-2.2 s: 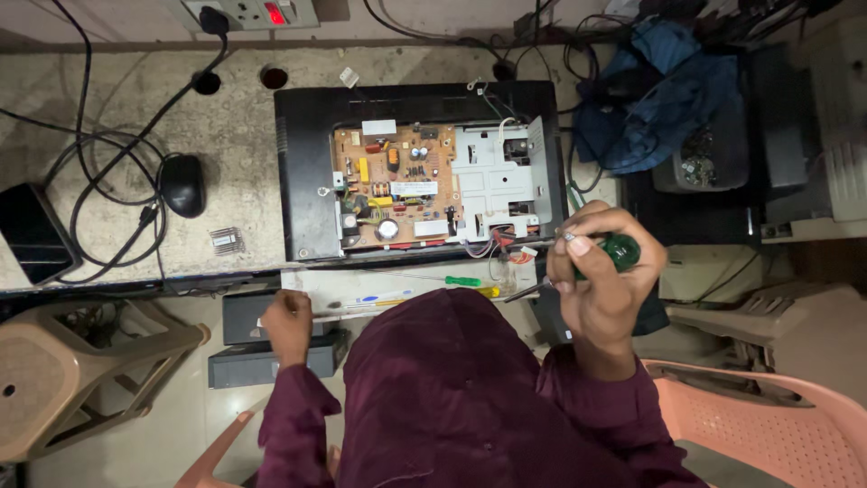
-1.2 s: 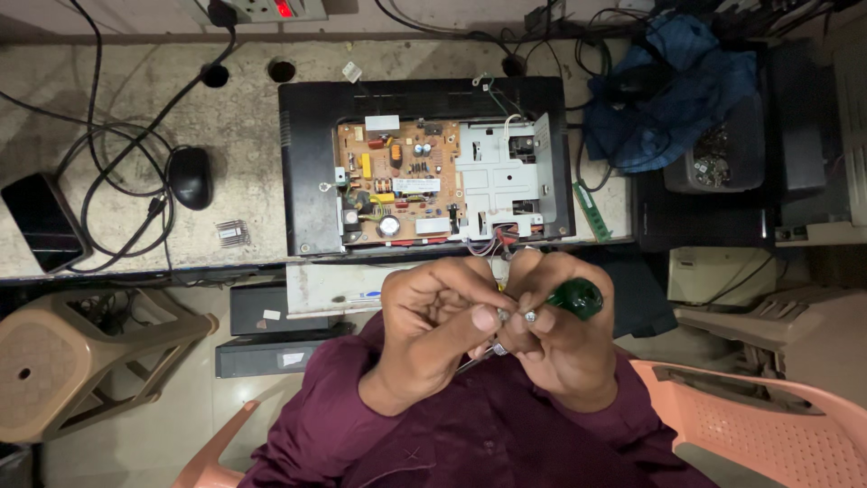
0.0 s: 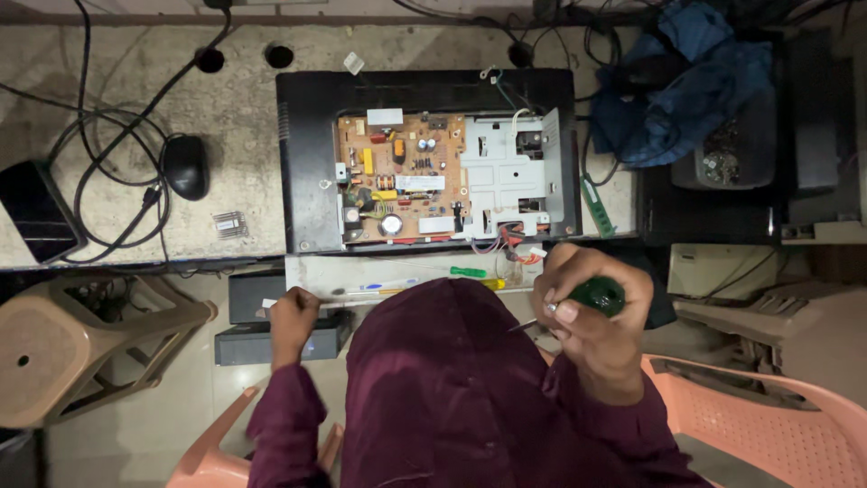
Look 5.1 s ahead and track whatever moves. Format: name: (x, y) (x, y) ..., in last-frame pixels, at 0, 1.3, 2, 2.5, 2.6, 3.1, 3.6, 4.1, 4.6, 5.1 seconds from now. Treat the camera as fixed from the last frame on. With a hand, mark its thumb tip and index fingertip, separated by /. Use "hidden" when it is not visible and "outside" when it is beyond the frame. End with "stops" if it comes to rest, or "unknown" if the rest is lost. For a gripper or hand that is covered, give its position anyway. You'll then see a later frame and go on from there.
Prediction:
large green-handled screwdriver: (583, 301) (568, 290) (489, 305) (580, 286) (589, 262) (549, 178) (539, 179) (507, 158) (479, 151) (502, 126)
small silver screw: (551, 306) (533, 288) (447, 307) hidden hidden hidden hidden hidden hidden hidden
left hand: (316, 296)/(312, 297) (318, 269)/(314, 270) (448, 325)/(444, 309) (267, 281)/(263, 277) (279, 276)/(277, 270) (305, 280)/(305, 277) (316, 279)/(311, 276) (316, 277)/(309, 274) (289, 224)/(282, 219) (482, 163)/(487, 134)
right hand: (560, 305)/(557, 297) (543, 291)/(544, 281) (458, 316)/(460, 314) (553, 339)/(560, 279) (622, 265)/(614, 228) (572, 151)/(608, 150) (556, 153)/(593, 153) (477, 164)/(525, 133) (446, 157)/(496, 123) (474, 134)/(498, 86)

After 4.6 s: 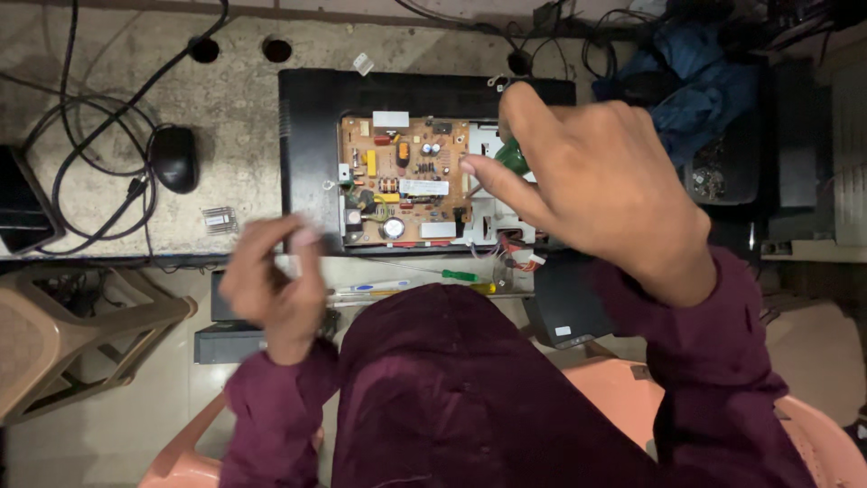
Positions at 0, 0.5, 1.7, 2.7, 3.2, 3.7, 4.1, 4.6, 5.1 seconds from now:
large green-handled screwdriver: (509, 160) (530, 137) (509, 165) (518, 152) (510, 167) (513, 163) (517, 166) (511, 170) (517, 152)
left hand: (306, 223)/(300, 218) (507, 171)/(512, 143) (510, 193)/(502, 154) (518, 191)/(503, 139) (513, 194)/(499, 147) (510, 191)/(500, 141) (508, 194)/(513, 156) (504, 198)/(514, 146) (513, 190)/(523, 131)
right hand: (476, 164)/(527, 133) (504, 143)/(531, 97) (508, 192)/(525, 153) (503, 166)/(550, 121) (489, 208)/(535, 143) (519, 184)/(525, 134) (505, 195)/(524, 150) (498, 187)/(521, 142) (502, 172)/(543, 124)

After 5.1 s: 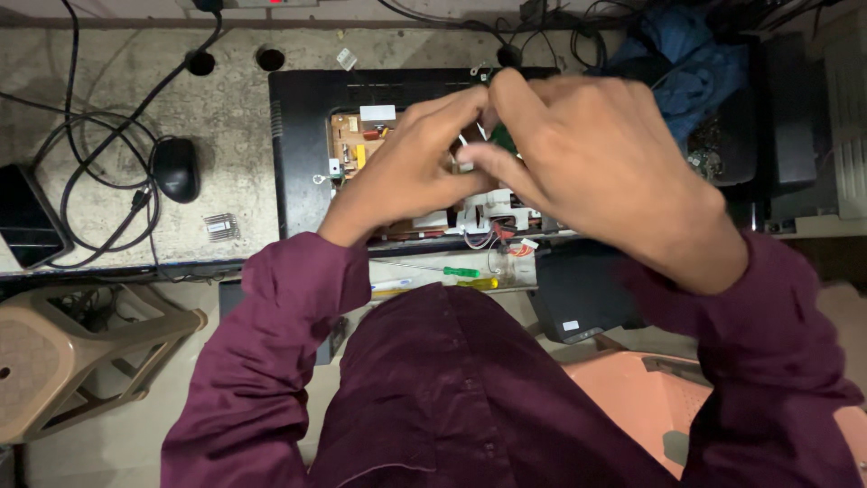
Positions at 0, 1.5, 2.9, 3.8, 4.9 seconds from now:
large green-handled screwdriver: (499, 138) (497, 151) (512, 142) (623, 178) (577, 109)
left hand: (498, 177)/(504, 118) (482, 180)/(491, 130) (442, 189)/(461, 180) (456, 188)/(460, 184) (481, 214)/(481, 204)
right hand: (485, 158)/(523, 110) (483, 181)/(518, 114) (484, 153)/(526, 106) (661, 173)/(723, 111) (571, 141)/(580, 119)

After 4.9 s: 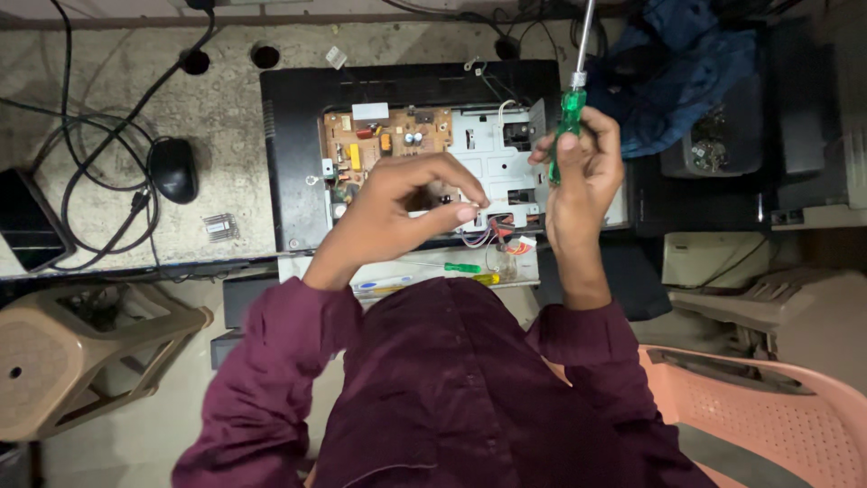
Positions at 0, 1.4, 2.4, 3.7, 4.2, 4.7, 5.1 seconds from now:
large green-handled screwdriver: (573, 102) (562, 105) (589, 101) (531, 89) (476, 63) (485, 54) (481, 54)
left hand: (471, 214)/(472, 203) (301, 276)/(303, 275) (302, 282)/(298, 268) (245, 249)/(247, 242) (464, 68)/(472, 9) (481, 68)/(490, 28) (499, 86)/(480, 27)
right hand: (567, 135)/(576, 112) (560, 140)/(567, 118) (608, 123)/(618, 111) (549, 78)/(579, 56) unknown

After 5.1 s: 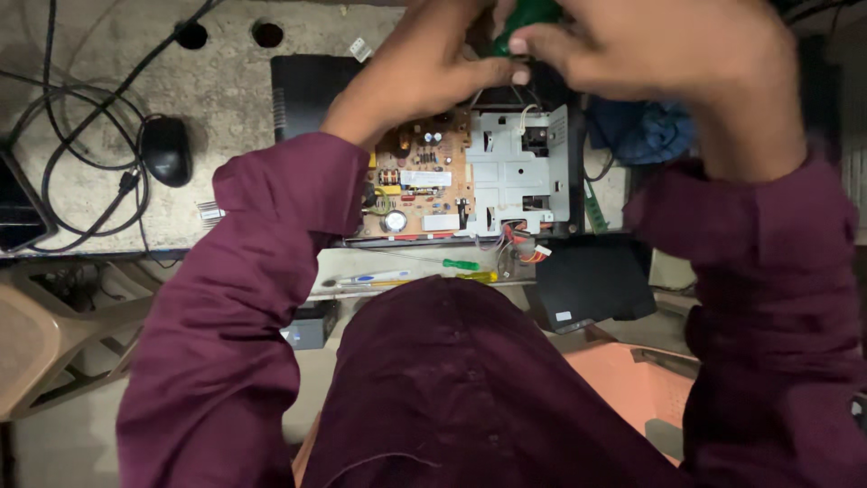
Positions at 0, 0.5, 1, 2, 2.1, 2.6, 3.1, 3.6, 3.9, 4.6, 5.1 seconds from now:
large green-handled screwdriver: (504, 45) (499, 50) (507, 31) (511, 31) (508, 35) (510, 27) (508, 34) (503, 37) (510, 25) stops
left hand: (518, 79)/(502, 19) (508, 77)/(506, 5) (511, 76)/outside (499, 75)/(505, 29) (503, 73)/(500, 19) (500, 67)/(500, 26) (493, 63)/(496, 24) (491, 72)/(493, 22) (505, 81)/(503, 10) (511, 83)/(504, 10) (511, 74)/(503, 3)
right hand: (522, 44)/(523, 15) (490, 29)/outside (496, 62)/(535, 2) (527, 47)/(554, 23) (525, 48)/(545, 17) (512, 37)/(534, 3) (508, 33)/outside (502, 37)/(526, 3) (490, 48)/(520, 13) (490, 51)/(537, 29) (493, 51)/(546, 24)

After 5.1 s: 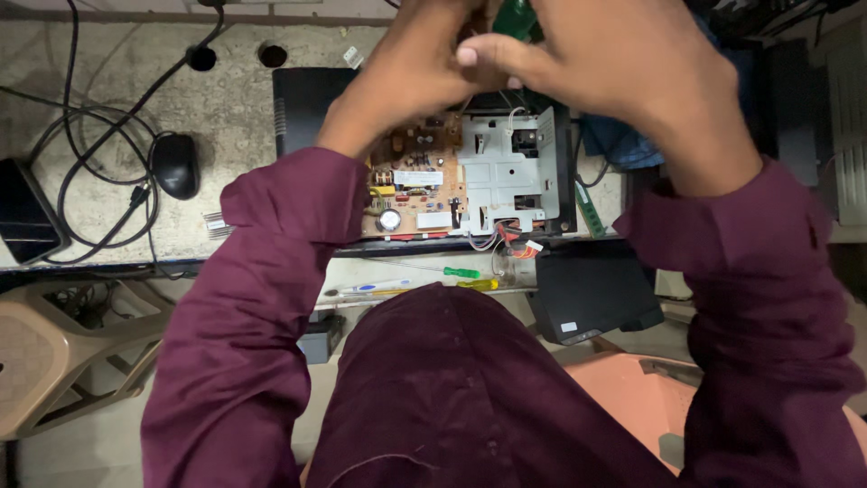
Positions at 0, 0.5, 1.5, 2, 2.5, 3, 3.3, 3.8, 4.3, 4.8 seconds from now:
large green-handled screwdriver: (508, 30) (506, 29) (496, 39) (499, 47) (499, 44) (501, 50) (505, 49) outside (594, 105) (587, 117)
left hand: (507, 77)/(498, 10) (501, 70)/(494, 15) (482, 73)/(487, 35) (479, 75)/(500, 29) (488, 85)/(498, 39) (447, 119)/(456, 100) (445, 119)/(457, 113) (443, 112)/(451, 113) (453, 106)/(458, 102) (240, 260)/(227, 256)
right hand: (489, 55)/(540, 28) (496, 55)/(522, 6) (508, 55)/(522, 1) (511, 56)/(522, 7) (501, 59)/outside (492, 58)/(513, 2) (486, 59)/(515, 7) outside (624, 134)/(607, 126) (611, 140)/(598, 131)

